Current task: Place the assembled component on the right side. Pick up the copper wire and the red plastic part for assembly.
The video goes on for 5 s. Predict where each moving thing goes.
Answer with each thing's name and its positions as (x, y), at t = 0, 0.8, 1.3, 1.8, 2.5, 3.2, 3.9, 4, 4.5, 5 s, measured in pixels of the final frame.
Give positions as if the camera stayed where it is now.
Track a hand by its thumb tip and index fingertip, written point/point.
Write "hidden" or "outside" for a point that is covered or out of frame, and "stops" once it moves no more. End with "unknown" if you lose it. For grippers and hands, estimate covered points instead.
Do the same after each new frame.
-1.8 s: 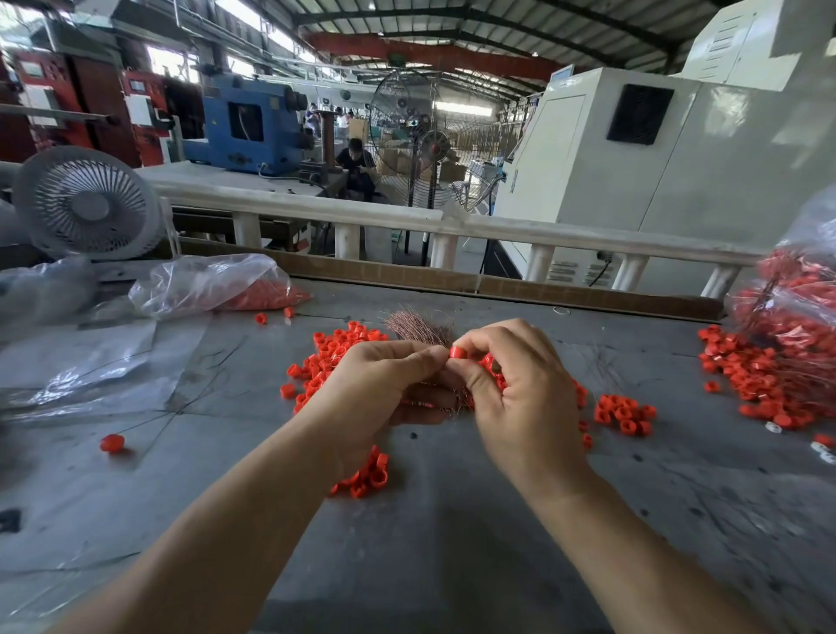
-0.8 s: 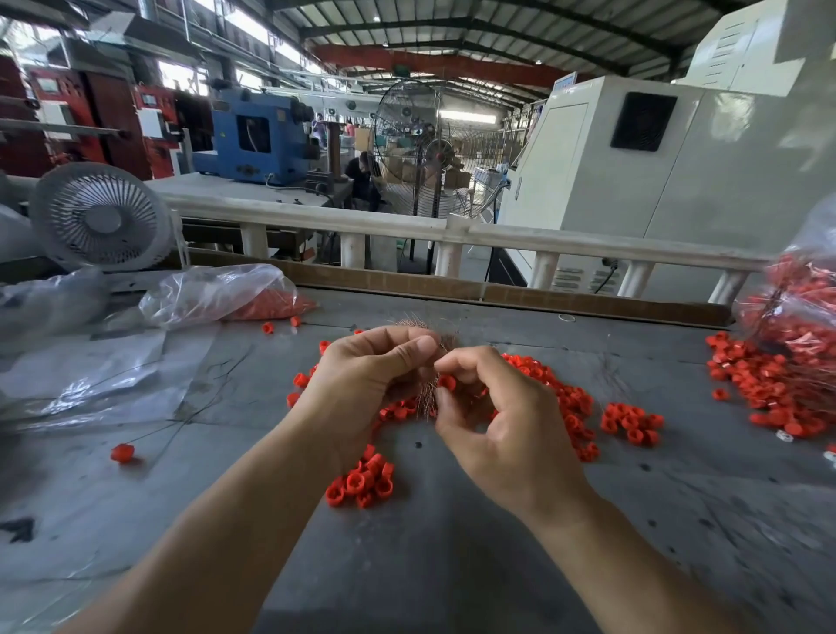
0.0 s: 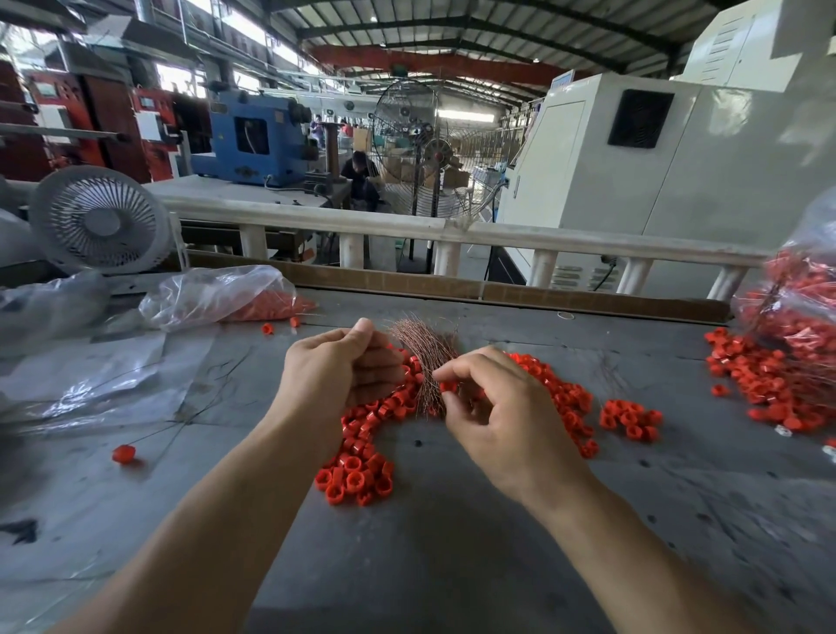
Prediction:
red plastic seal with copper wire: (448, 387) (598, 369) hidden hidden hidden hidden hidden hidden hidden hidden
thin copper wire: hidden hidden hidden hidden hidden (450, 371) (453, 354) (455, 353) (449, 350) (481, 341)
left hand: (369, 322)/(388, 343) (377, 328)/(391, 342) (391, 347)/(399, 359) (434, 408)/(395, 439) (422, 402)/(406, 431) (438, 384)/(450, 377) (450, 352)/(444, 359) (452, 353)/(444, 358) (440, 345)/(433, 347) (426, 438)/(420, 426)
right hand: (451, 395)/(438, 381) (597, 370)/(594, 361) (639, 400)/(635, 396) (494, 397)/(497, 402) (484, 392)/(480, 384) (458, 369)/(461, 375) (460, 357)/(450, 365) (461, 356)/(451, 367) (450, 357)/(437, 364) (495, 338)/(477, 345)

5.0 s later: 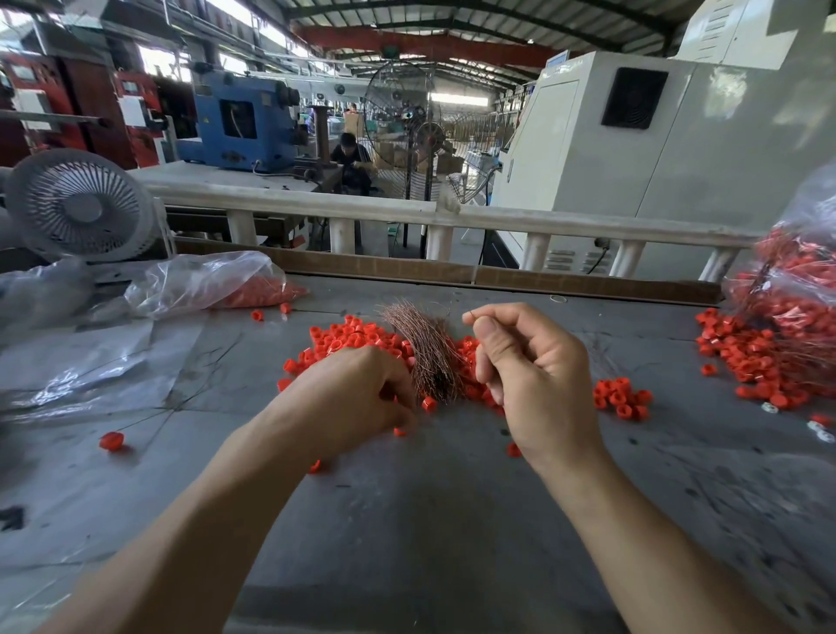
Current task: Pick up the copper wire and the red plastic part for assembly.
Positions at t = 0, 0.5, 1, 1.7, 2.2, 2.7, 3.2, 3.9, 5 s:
small red plastic insert: (513, 450) (513, 450) (513, 450) (513, 450) (513, 450) (513, 450) (513, 450) hidden (452, 350)
thin copper wire: (470, 322) (497, 315) (456, 340) (450, 344) (454, 344) (446, 352) hidden hidden hidden
left hand: (417, 420)/(411, 408) (430, 394)/(425, 381) (433, 354)/(442, 327) (443, 352)/(447, 322) (433, 343)/(449, 321) (427, 337)/(444, 319) (426, 335)/(438, 330) (426, 348)/(438, 342) (434, 351)/(446, 347)
right hand: (484, 318)/(466, 325) (498, 322)/(489, 319) (465, 342)/(462, 346) (455, 344)/(451, 351) (457, 343)/(457, 350) (465, 357)/(443, 347) (485, 361)/(480, 359) (495, 427)/(499, 423) (453, 354)/(458, 346)

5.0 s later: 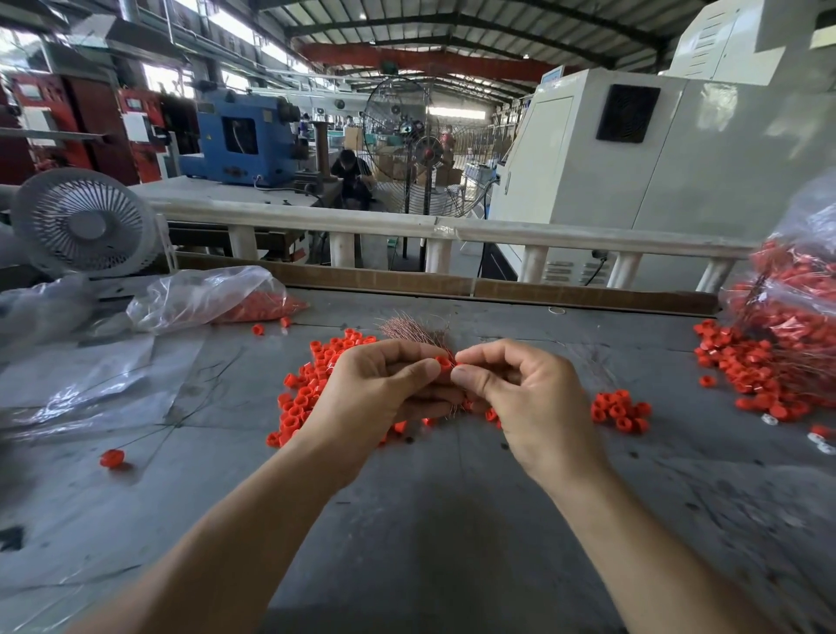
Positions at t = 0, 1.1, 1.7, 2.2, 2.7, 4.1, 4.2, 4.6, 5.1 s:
left hand: (434, 366)/(446, 362) (440, 372)/(451, 360) (443, 374)/(453, 361) (441, 374)/(454, 362) (437, 364)/(446, 367) (441, 355)/(460, 372) (443, 354)/(456, 369) (434, 350)/(443, 357) (424, 347)/(435, 361)
right hand: (452, 370)/(457, 361) (458, 368)/(455, 360) (461, 366)/(455, 364) (461, 368)/(456, 366) (453, 380)/(449, 359) (467, 368)/(463, 367) (460, 360)/(459, 360) (443, 366)/(449, 346) (432, 384)/(431, 365)

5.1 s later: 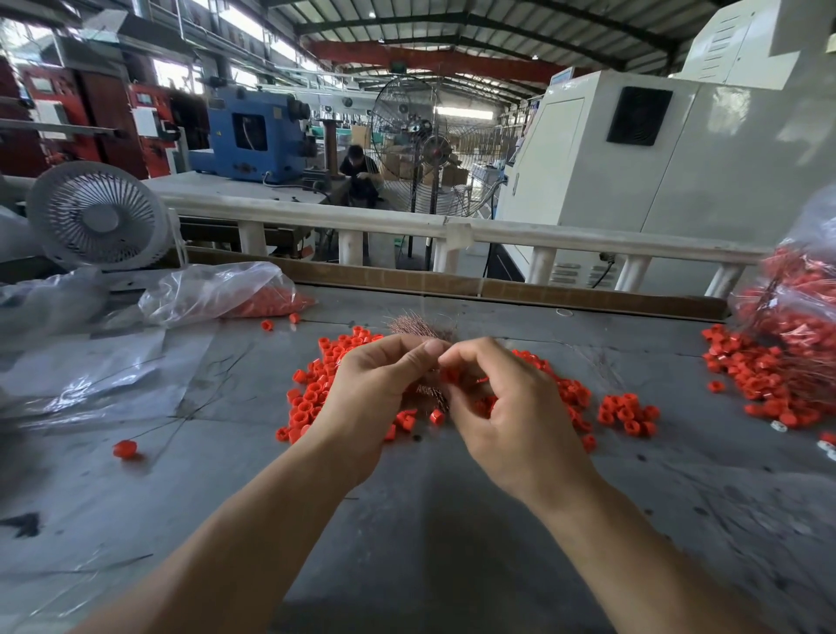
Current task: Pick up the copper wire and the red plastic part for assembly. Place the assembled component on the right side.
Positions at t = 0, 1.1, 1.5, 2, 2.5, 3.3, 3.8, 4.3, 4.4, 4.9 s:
red plastic cap: (451, 375) (586, 366) hidden hidden hidden hidden hidden hidden hidden hidden
left hand: (436, 345)/(446, 360) (416, 353)/(428, 362) (408, 364)/(416, 372) (412, 391)/(418, 393) (437, 402)/(432, 397) (439, 392)/(445, 387) (446, 378)/(460, 374) (447, 367)/(458, 363) (447, 368)/(457, 365) (440, 354)/(442, 359)
right hand: (443, 382)/(443, 364) (583, 370)/(579, 362) (621, 402)/(609, 389) (474, 396)/(479, 395) (456, 394)/(472, 404) (479, 391)/(481, 400) (468, 374)/(464, 373) (454, 372)/(453, 375) (456, 371)/(457, 374) (459, 368)/(458, 370)

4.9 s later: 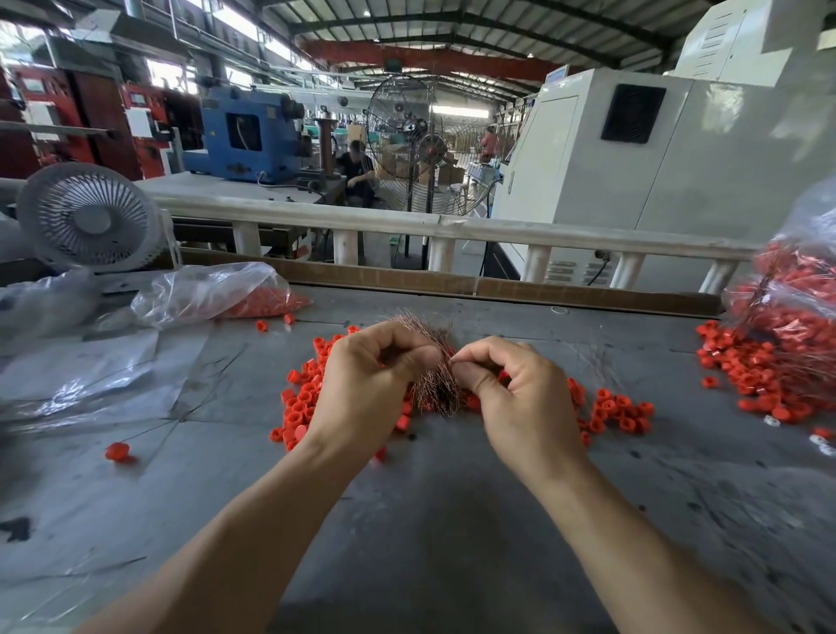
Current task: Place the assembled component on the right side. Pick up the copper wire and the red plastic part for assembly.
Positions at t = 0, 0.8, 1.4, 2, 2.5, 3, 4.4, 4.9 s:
red plastic cap: hidden hidden (420, 348) (434, 348) (443, 352) (448, 355) (441, 347) (437, 353)
thin copper wire: (448, 358) (517, 320) (469, 345) (453, 354) (452, 360) (456, 363) (455, 369) hidden
left hand: (433, 353)/(435, 358) (416, 412)/(415, 405) (430, 359)/(433, 337) (437, 366)/(447, 333) (444, 367)/(453, 341) (445, 369)/(455, 340) (432, 355)/(442, 344) (431, 356)/(437, 349)
right hand: (453, 366)/(451, 368) (525, 324)/(513, 331) (479, 348)/(464, 349) (459, 355)/(455, 359) (455, 359)/(452, 369) (459, 364)/(456, 377) (468, 371)/(450, 358) (539, 367)/(528, 372)

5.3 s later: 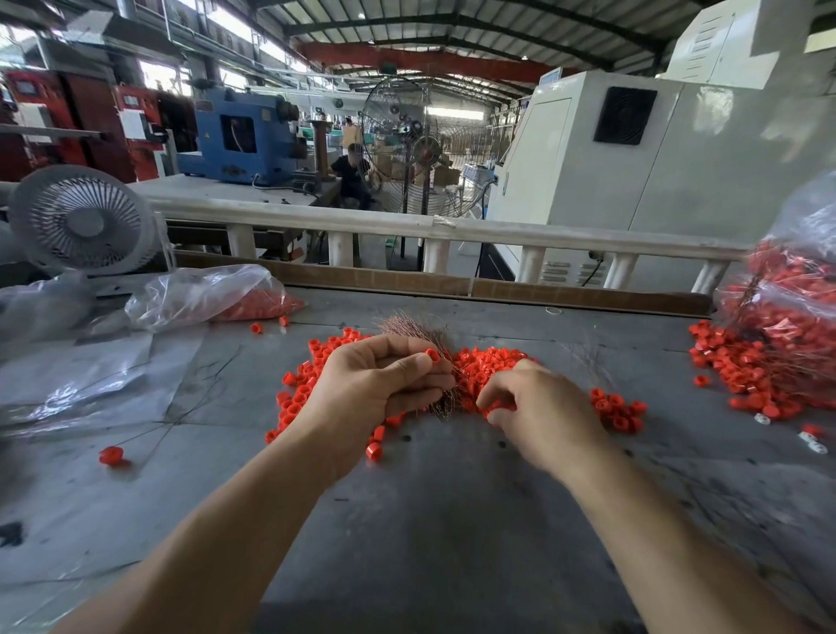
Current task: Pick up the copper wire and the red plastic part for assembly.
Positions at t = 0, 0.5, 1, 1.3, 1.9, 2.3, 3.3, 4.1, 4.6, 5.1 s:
left hand: (428, 360)/(434, 353) (424, 356)/(430, 352) (428, 359)/(433, 353) (427, 357)/(433, 350) (435, 367)/(443, 360) (438, 368)/(445, 361) (432, 365)/(440, 362) (430, 357)/(447, 368) (432, 359)/(444, 365) (429, 349)/(431, 358)
right hand: (487, 408)/(479, 402) (478, 377)/(477, 380) (465, 366)/(458, 360) (461, 365)/(459, 366) (456, 368)/(453, 362) (457, 370)/(453, 364) (447, 372)/(444, 361) (457, 371)/(454, 367) (440, 369)/(443, 346) (435, 370)/(435, 352)

